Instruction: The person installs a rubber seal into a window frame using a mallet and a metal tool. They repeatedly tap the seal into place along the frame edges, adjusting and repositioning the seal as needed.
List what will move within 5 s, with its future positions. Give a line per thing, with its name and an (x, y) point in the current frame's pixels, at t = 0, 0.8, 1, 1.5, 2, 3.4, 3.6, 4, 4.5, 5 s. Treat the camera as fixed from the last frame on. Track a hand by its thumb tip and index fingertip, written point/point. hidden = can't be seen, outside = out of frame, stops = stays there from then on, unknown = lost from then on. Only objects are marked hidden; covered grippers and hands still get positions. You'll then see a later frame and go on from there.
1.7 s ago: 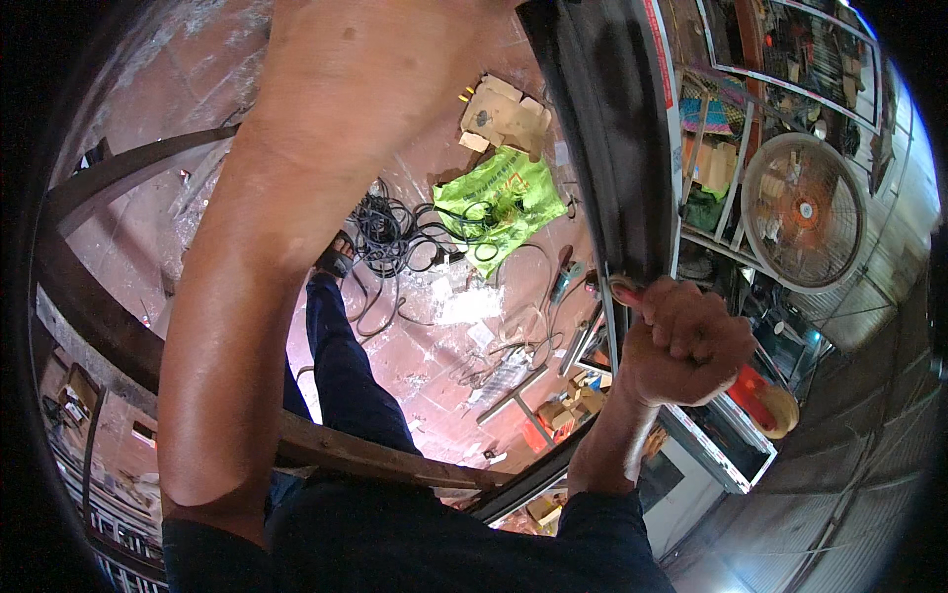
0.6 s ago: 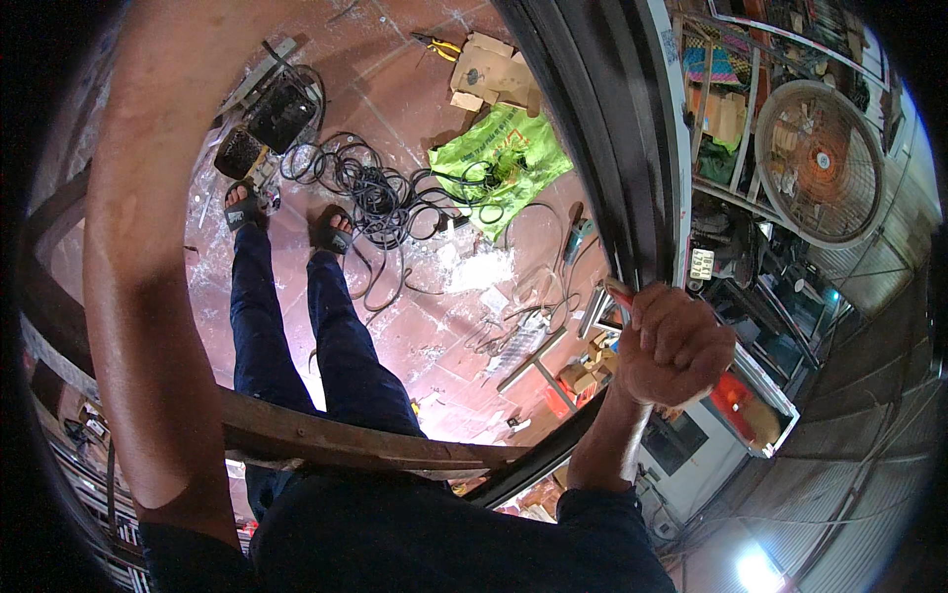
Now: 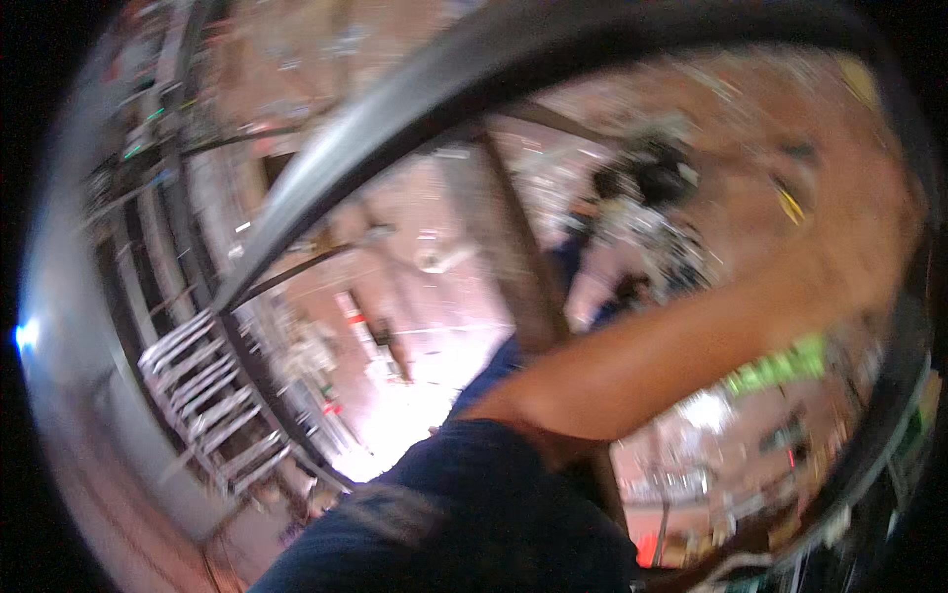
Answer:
red seal roller with cream wheels: (833, 494) (828, 367) (837, 333) (825, 326) (817, 312) (813, 304) (814, 307) (816, 308) (817, 305) (829, 308)
black rubber seal strip: hidden (782, 135) (780, 133) (879, 230) (837, 102) (834, 89) (846, 107) (846, 94) (840, 90) (836, 76)
left hand: (894, 207)/(892, 187) (897, 208)/(892, 200) (901, 199)/(897, 191) (885, 252)/(852, 238) (862, 120)/(858, 126) (857, 94)/(858, 125) (867, 102)/(857, 143) (863, 93)/(850, 94) (858, 79)/(852, 96) (851, 63)/(838, 78)
right hand: (795, 467)/(785, 472) (848, 322)/(881, 304) (852, 296)/(885, 274) (828, 284)/(857, 277) (838, 275)/(851, 270) (835, 270)/(848, 261) (833, 270)/(847, 266) (834, 269)/(849, 267) (831, 276)/(848, 271) (840, 281)/(852, 267)

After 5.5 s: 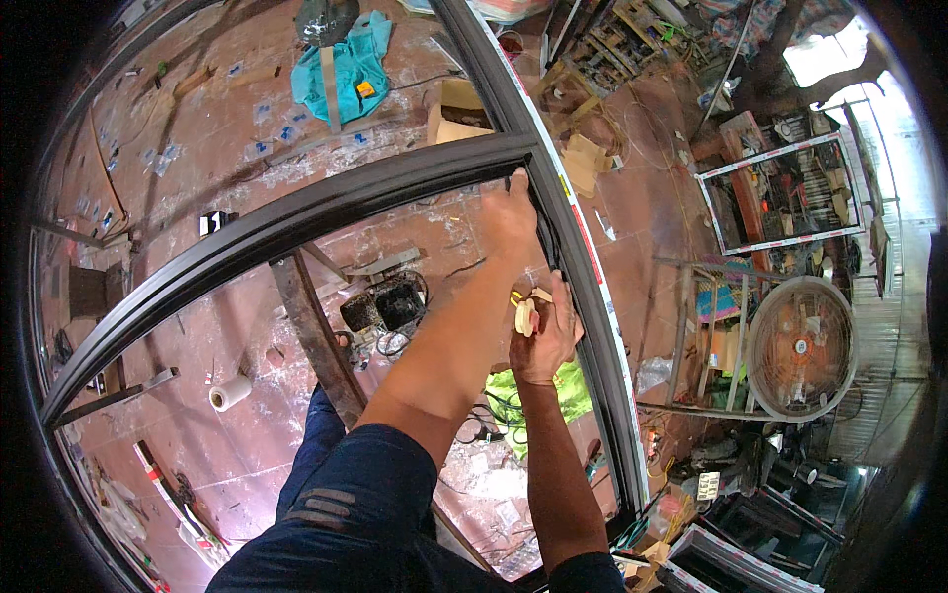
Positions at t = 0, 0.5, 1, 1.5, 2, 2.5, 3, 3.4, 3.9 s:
red seal roller with cream wheels: (526, 316) (522, 313) (543, 329) (622, 336) (586, 164) (583, 171) (587, 176) (583, 167) (577, 155)
black rubber seal strip: (527, 200) (512, 200) (532, 218) (535, 225) stops
left hand: (518, 172)/(513, 189) (524, 197)/(515, 215) (536, 210)/(529, 232) (534, 210)/(533, 230) stops
right hand: (523, 302)/(530, 297) (523, 301)/(528, 299) (526, 307)/(532, 300) (610, 294)/(609, 298) (594, 135)/(584, 169) (595, 132)/(585, 172) (602, 134)/(588, 175) (587, 122)/(580, 167) (588, 111)/(574, 153)

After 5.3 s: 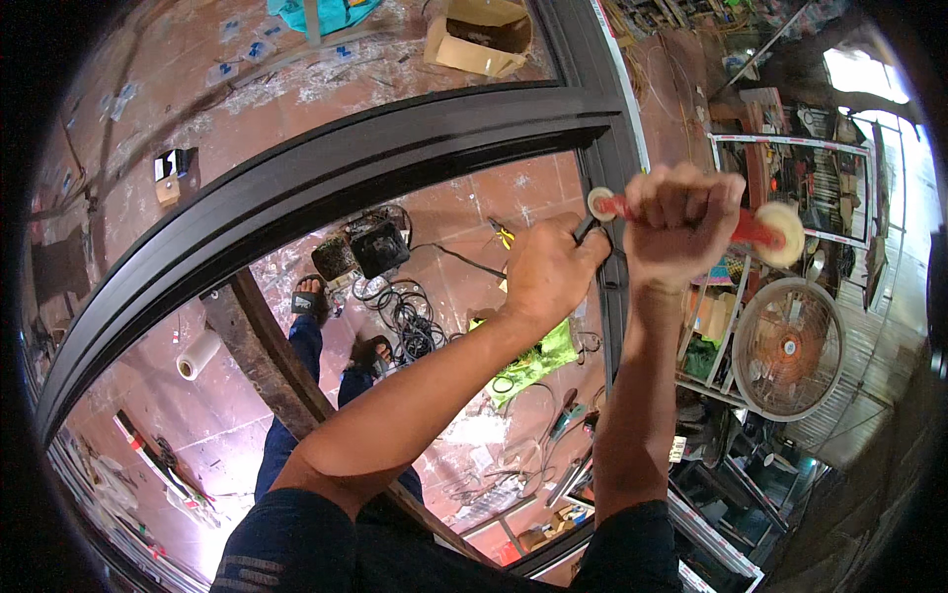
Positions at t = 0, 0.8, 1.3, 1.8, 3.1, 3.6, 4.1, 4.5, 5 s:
red seal roller with cream wheels: (702, 221) (697, 224) (693, 206) (690, 171) (702, 226) (707, 208) (689, 334) (685, 327) (689, 326)
black rubber seal strip: (584, 230) (583, 225) (581, 238) (579, 237) (573, 229) (557, 229) (582, 200) (561, 170) (572, 176)
left hand: (599, 233)/(578, 252) (600, 228)/(581, 244) (602, 238)/(585, 256) (598, 236)/(583, 252) (592, 235)/(581, 250) (584, 225)/(579, 238) (585, 198)/(558, 195) (562, 148)/(534, 151) (578, 171)/(543, 169)
right hand: (741, 186)/(695, 218) (749, 194)/(696, 217) (770, 202)/(705, 217) (753, 155)/(692, 180) (740, 200)/(689, 229) (746, 180)/(691, 210) (737, 319)/(702, 334) (721, 302)/(692, 318) (723, 298)/(693, 314)

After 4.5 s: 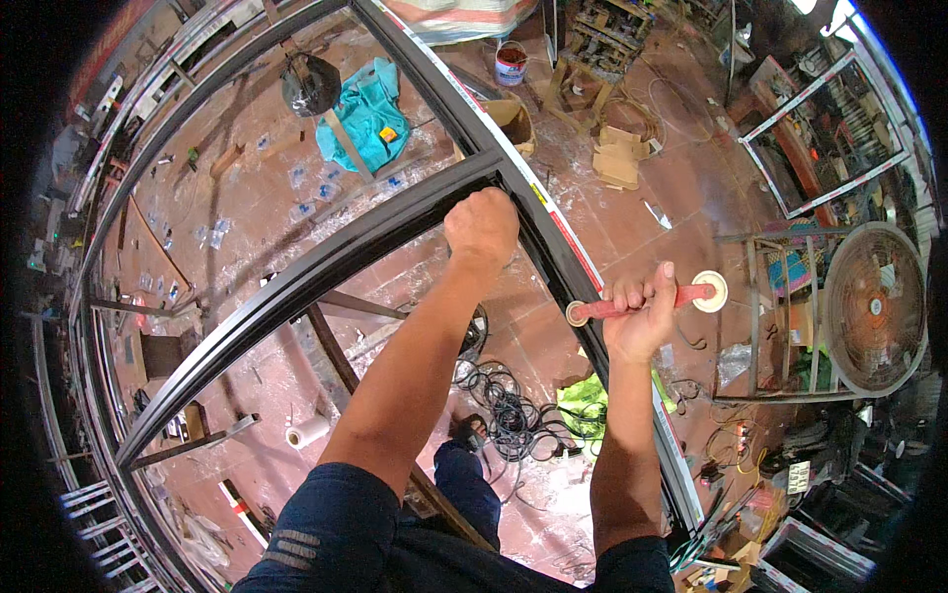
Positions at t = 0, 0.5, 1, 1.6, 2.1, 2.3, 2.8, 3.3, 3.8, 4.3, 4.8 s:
red seal roller with cream wheels: (647, 302) (648, 299) (647, 299) (643, 304) (574, 213) (548, 194) (546, 190) (529, 160) (539, 175) (575, 186) (659, 357)
black rubber seal strip: (515, 222) (522, 223) (517, 259) (530, 254) (537, 255) (540, 255) (540, 253) (541, 250) (540, 250) (546, 251) (524, 274)
left hand: (506, 207)/(492, 217) (520, 217)/(501, 226) (532, 249)/(526, 273) (543, 250)/(540, 274) (543, 246)/(545, 265) (544, 246)/(548, 260) (544, 244)/(549, 263) (547, 246)/(550, 263) (545, 244)/(548, 265) (549, 245)/(554, 261) (546, 261)/(543, 279)
right hand: (671, 265)/(653, 293) (668, 260)/(651, 288) (670, 263)/(653, 288) (691, 269)/(666, 301) (612, 172)/(593, 215) (558, 155)/(557, 198) (546, 148)/(549, 190) (527, 122)/(530, 165) (544, 128)/(539, 168) (604, 142)/(593, 190) (699, 328)/(674, 356)

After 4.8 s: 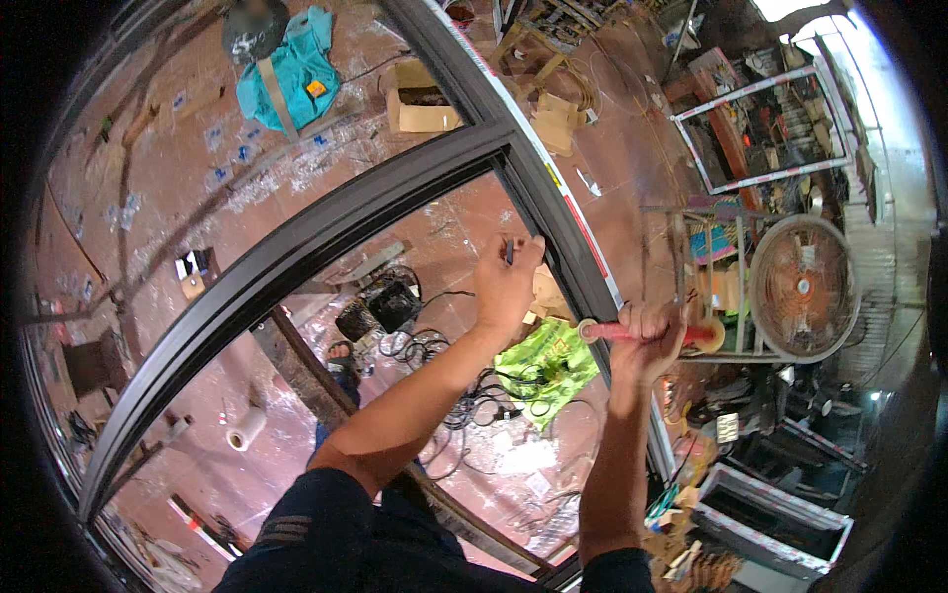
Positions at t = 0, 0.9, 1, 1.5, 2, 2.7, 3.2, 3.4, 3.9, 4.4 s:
red seal roller with cream wheels: (652, 334) (553, 279) (547, 277) (535, 276) (506, 353) (485, 291) (477, 286) (483, 287) (483, 294) (472, 283)
black rubber seal strip: (511, 251) (535, 236) (536, 240) (539, 231) (522, 243) (517, 240) (511, 249) (519, 240) (522, 250) (511, 233)
left hand: (538, 238)/(531, 256) (512, 245)/(534, 230) (520, 243)/(535, 230) (521, 241)/(528, 237) (504, 242)/(528, 241) (496, 226)/(523, 234) (494, 233)/(526, 237) (497, 237)/(525, 239) (486, 236)/(523, 239) (477, 234)/(516, 230)
right hand: (688, 309)/(665, 332) (544, 287)/(558, 269) (541, 281)/(554, 269) (535, 282)/(551, 276) (548, 335)/(513, 317) (528, 251)/(513, 255) (526, 250)/(508, 248) (529, 250)/(507, 248) (535, 255)/(517, 253) (521, 241)/(509, 239)

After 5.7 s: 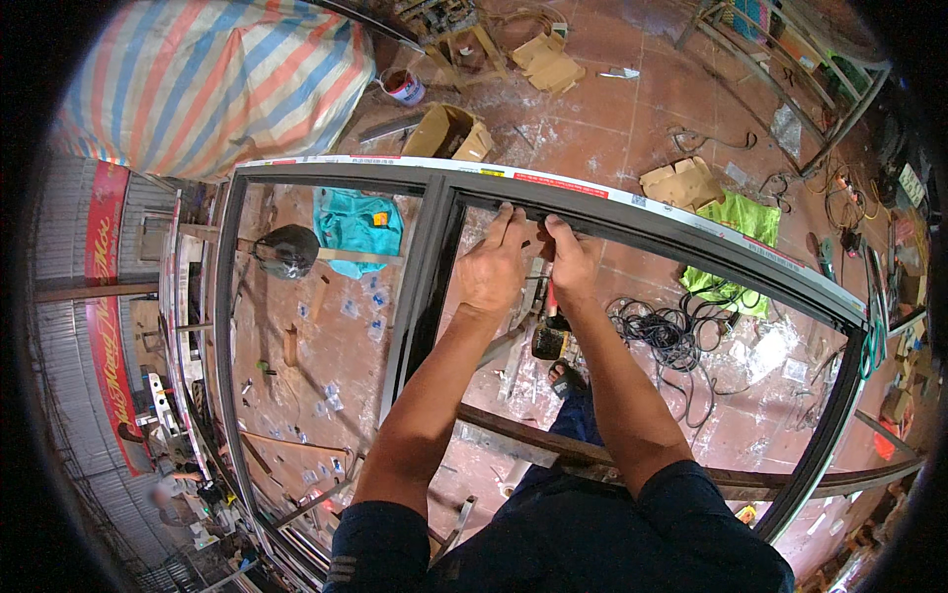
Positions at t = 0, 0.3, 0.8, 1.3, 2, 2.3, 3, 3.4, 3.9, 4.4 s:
red seal roller with cream wheels: (551, 294) (552, 292) (563, 291) (532, 282) (524, 257) (525, 256) (647, 291) (617, 231) (610, 213) (589, 197)
black rubber seal strip: (535, 216) (537, 216) (550, 213) (531, 218) (502, 308) (505, 309) (567, 266) (621, 245) (640, 235) (640, 228)
left hand: (517, 242)/(515, 216) (509, 245)/(513, 213) (524, 236)/(522, 209) (524, 243)/(517, 210) (505, 301)/(506, 295) (510, 300)/(509, 300) (571, 253)/(584, 262) (630, 241)/(634, 234) (644, 225)/(650, 235) (645, 225)/(648, 234)
right hand: (551, 216)/(547, 222) (559, 220)/(550, 228) (580, 214)/(573, 225) (549, 209)/(539, 220) (536, 198)/(535, 201) (532, 194)/(535, 201) (721, 242)/(691, 257) (653, 176)/(639, 166) (609, 178)/(631, 196) (573, 177)/(603, 198)

